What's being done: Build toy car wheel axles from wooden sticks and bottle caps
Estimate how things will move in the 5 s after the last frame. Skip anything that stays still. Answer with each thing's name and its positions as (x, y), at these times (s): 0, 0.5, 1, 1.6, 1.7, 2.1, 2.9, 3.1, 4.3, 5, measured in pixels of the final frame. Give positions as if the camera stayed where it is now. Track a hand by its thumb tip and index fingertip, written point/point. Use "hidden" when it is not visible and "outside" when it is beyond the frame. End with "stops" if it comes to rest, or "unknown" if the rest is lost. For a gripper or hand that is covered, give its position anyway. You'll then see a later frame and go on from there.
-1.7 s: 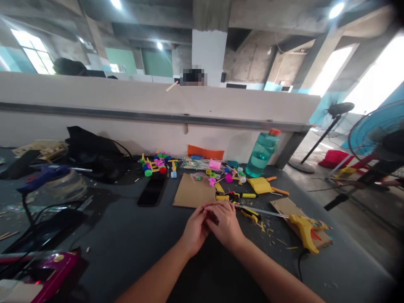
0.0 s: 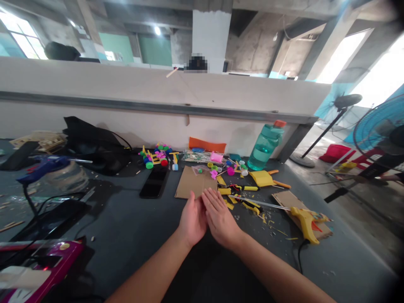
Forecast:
small magenta clay ball: hidden hidden (206, 198) (205, 202) (208, 202) (209, 206) (203, 205) (203, 204) (204, 205) (210, 201)
left hand: (197, 190)/(213, 190) (195, 189)/(214, 189) (192, 186)/(211, 186) (191, 188)/(208, 187) (194, 189)/(212, 188) (208, 200)/(212, 193) (205, 200)/(208, 191) (204, 199)/(206, 190) (205, 201)/(208, 191) (208, 198)/(208, 190)
right hand: (206, 213)/(200, 195) (195, 228)/(201, 193) (198, 222)/(203, 190) (207, 209)/(204, 198) (209, 206)/(207, 200) (214, 200)/(211, 190) (228, 189)/(226, 183) (236, 181)/(239, 188) (253, 217)/(244, 210) (211, 200)/(208, 192)

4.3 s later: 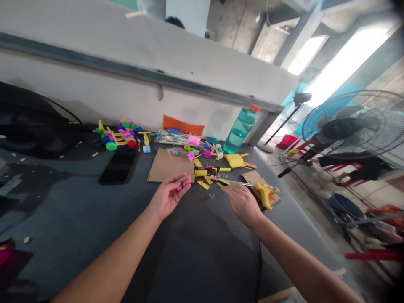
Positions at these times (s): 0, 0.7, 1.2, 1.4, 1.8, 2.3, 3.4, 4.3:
small magenta clay ball: (179, 188) (185, 184) (189, 181) stops
left hand: (181, 184)/(184, 174) (184, 181)/(183, 173) (190, 181)/(190, 178) (191, 182)/(192, 183) (189, 181)/(189, 184) stops
right hand: (225, 195)/(218, 189) (187, 183)/(184, 174) (188, 186)/(184, 180) (188, 185)/(186, 181) (185, 190)/(184, 183) (188, 189)/(186, 185) (189, 187)/(185, 182) (187, 188)/(184, 182)

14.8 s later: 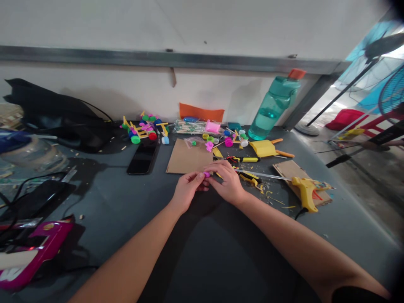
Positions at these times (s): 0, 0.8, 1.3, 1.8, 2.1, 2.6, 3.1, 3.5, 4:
left hand: (205, 174)/(208, 178) (206, 175)/(205, 173) (205, 170)/(204, 176) (155, 153)/(136, 145) (156, 153)/(138, 147) (174, 152)/(164, 140) (164, 153)/(163, 153) (138, 152)/(135, 150) (149, 168)/(131, 149)

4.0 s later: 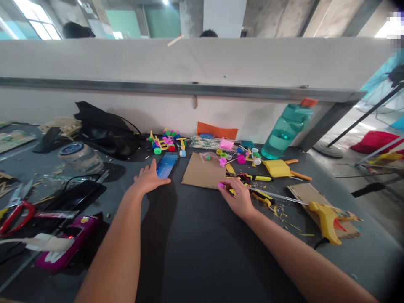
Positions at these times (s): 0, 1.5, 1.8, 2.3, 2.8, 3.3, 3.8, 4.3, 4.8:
left hand: (168, 177)/(154, 159) (165, 172)/(153, 163) (171, 174)/(154, 163) (170, 175)/(150, 161) (170, 175)/(149, 161) (211, 170)/(211, 175) (224, 180)/(225, 188) stops

